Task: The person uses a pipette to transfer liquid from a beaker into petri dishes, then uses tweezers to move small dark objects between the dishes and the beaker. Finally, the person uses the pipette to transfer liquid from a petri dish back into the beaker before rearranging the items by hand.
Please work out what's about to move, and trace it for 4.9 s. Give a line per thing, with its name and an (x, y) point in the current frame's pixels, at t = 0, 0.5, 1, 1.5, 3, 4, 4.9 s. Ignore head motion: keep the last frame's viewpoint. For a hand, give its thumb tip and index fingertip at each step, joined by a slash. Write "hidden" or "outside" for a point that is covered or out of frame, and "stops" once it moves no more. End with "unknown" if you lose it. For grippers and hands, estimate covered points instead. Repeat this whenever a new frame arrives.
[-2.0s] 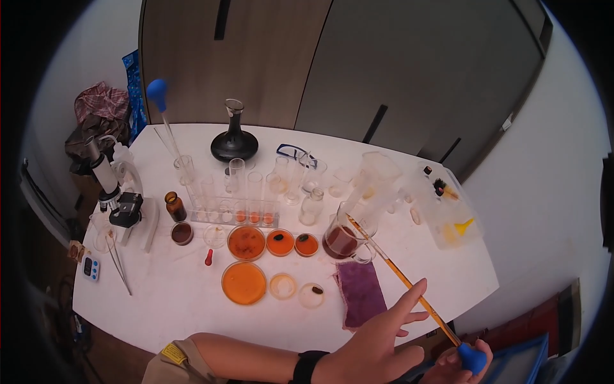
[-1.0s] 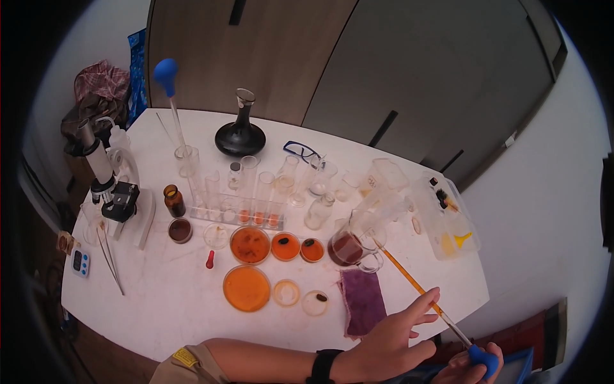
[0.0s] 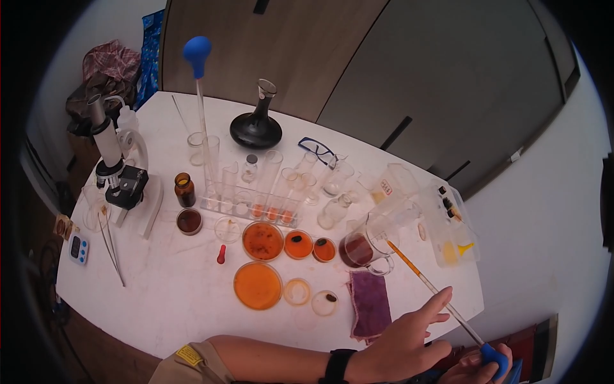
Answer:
glass pipette with blue bulb: (444, 301) (444, 303) (443, 303) (444, 304) (361, 327) (360, 323) (346, 312)
left hand: (441, 346)/(447, 291) (440, 347)/(448, 292) (441, 348)/(447, 293) (440, 348)/(447, 293) outside/(360, 315) (344, 376)/(344, 306) (341, 372)/(337, 299)
right hand: (496, 367)/(501, 342) (497, 366)/(500, 344) (497, 366)/(499, 346) (497, 366)/(497, 348) (464, 369)/(464, 324) (449, 348)/(447, 316) (450, 338)/(453, 307)

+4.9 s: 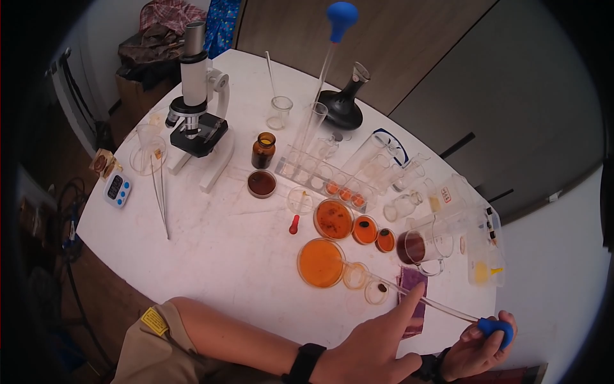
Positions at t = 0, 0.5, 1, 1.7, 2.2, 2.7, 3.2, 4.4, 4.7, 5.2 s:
glass pipette with blue bulb: (424, 300) (423, 287) (421, 275) (418, 260) (414, 253) (412, 252) (412, 252) (412, 254) stops
left hand: (411, 355)/(417, 288) (413, 349)/(414, 271) (418, 339)/(408, 263) (414, 325)/(400, 246) (418, 318)/(398, 242) (417, 315)/(398, 240) (419, 314)/(398, 241) (420, 317)/(398, 242) (419, 319)/(398, 245) (418, 320)/(398, 247)
right hand: (502, 333)/(503, 310) (512, 308)/(512, 285) (516, 289)/(514, 269) (510, 266)/(507, 246) (506, 245)/(506, 223) (503, 238)/(506, 214) (499, 239)/(505, 215) stops

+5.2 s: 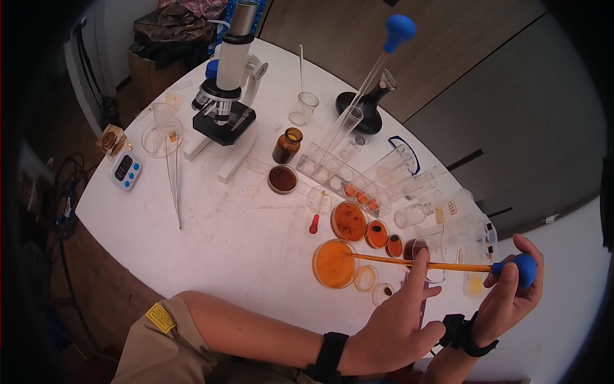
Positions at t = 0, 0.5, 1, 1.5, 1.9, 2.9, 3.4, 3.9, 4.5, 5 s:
glass pipette with blue bulb: (436, 266) (436, 267) (436, 268) (437, 269) (438, 271) (438, 276) (440, 286) (432, 313) (415, 310) (474, 323)
left hand: (437, 323)/(420, 256) (438, 323)/(419, 257) (438, 325)/(420, 258) (436, 325)/(420, 259) (436, 326)/(420, 261) (434, 336)/(422, 266) (430, 339)/(425, 272) (420, 360)/(422, 297) (414, 368)/(433, 318) (460, 372)/(484, 332)
right hand: (511, 259)/(518, 237) (506, 247)/(528, 223) (504, 251)/(522, 227) (509, 246)/(523, 230) (508, 249)/(521, 233) (506, 258)/(515, 249) (522, 289)/(516, 273) (490, 344)/(491, 324) (446, 375)/(439, 359) outside

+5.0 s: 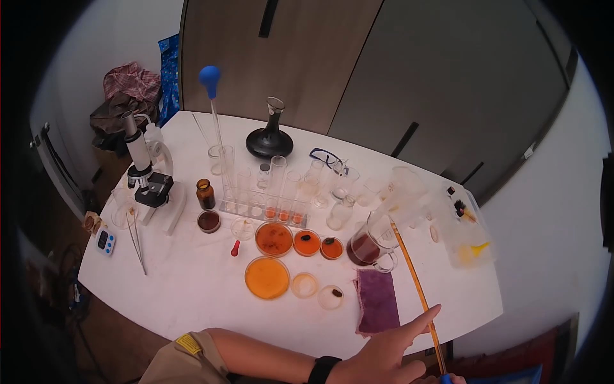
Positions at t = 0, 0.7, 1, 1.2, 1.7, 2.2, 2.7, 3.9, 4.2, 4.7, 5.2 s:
left hand: (417, 362)/(437, 307) (415, 348)/(431, 297) (414, 346)/(432, 291) (414, 344)/(429, 293) (414, 337)/(426, 284) (413, 336)/(425, 281) unknown
right hand: outside/(456, 376) outside/(465, 367) outside/(467, 365) outside/(469, 363) outside/(468, 353) outside/(473, 346) outside/(472, 345) (458, 383)/(472, 346) (458, 383)/(473, 347) (459, 382)/(472, 347) outside/(471, 352)

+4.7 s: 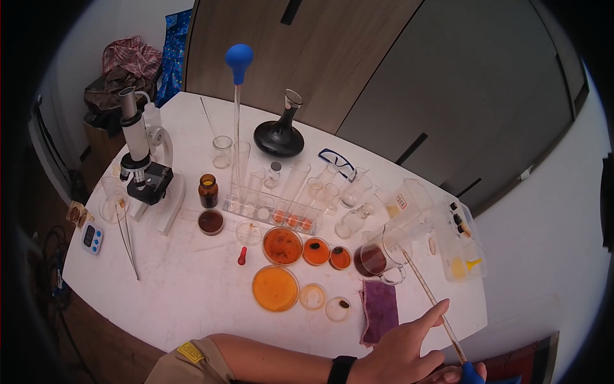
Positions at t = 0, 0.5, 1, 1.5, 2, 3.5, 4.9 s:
glass pipette with blue bulb: (441, 315) (442, 317) (442, 317) (443, 317) (442, 319) (388, 333) (376, 324)
left hand: (435, 353)/(442, 301) (434, 356)/(443, 305) (435, 356)/(441, 303) (434, 357)/(446, 306) (435, 356)/(442, 305) (370, 373)/(369, 319) (368, 367)/(366, 311)
right hand: outside/(482, 361) outside/(482, 366) outside/(484, 363) outside/(479, 366) outside/(478, 367) (457, 367)/(450, 336) (454, 353)/(445, 331)

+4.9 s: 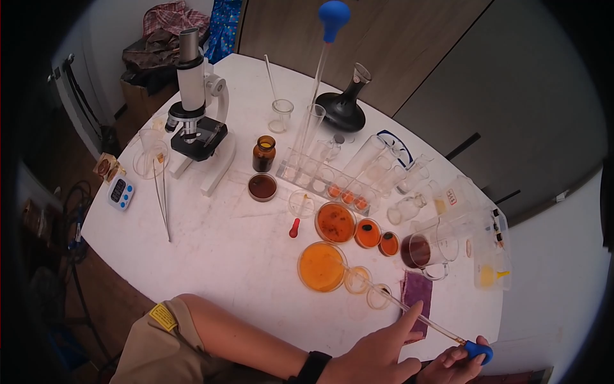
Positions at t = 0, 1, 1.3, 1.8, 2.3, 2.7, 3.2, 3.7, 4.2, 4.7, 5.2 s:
glass pipette with blue bulb: (423, 319) (410, 305) (407, 305) (409, 304) (412, 295) (416, 295) (419, 294) stops
left hand: (411, 362)/(418, 303) (411, 351)/(409, 291) (411, 355)/(409, 291) (411, 353)/(408, 288) (417, 351)/(410, 281) (417, 356)/(411, 282) (418, 357)/(412, 277) stops
right hand: (485, 359)/(480, 336) (478, 350)/(472, 327) (477, 356)/(469, 331) (481, 351)/(477, 323) (509, 319)/(506, 291) (519, 311)/(517, 279) (523, 307)/(524, 271) (524, 308)/(524, 265) (529, 304)/(524, 255) stops

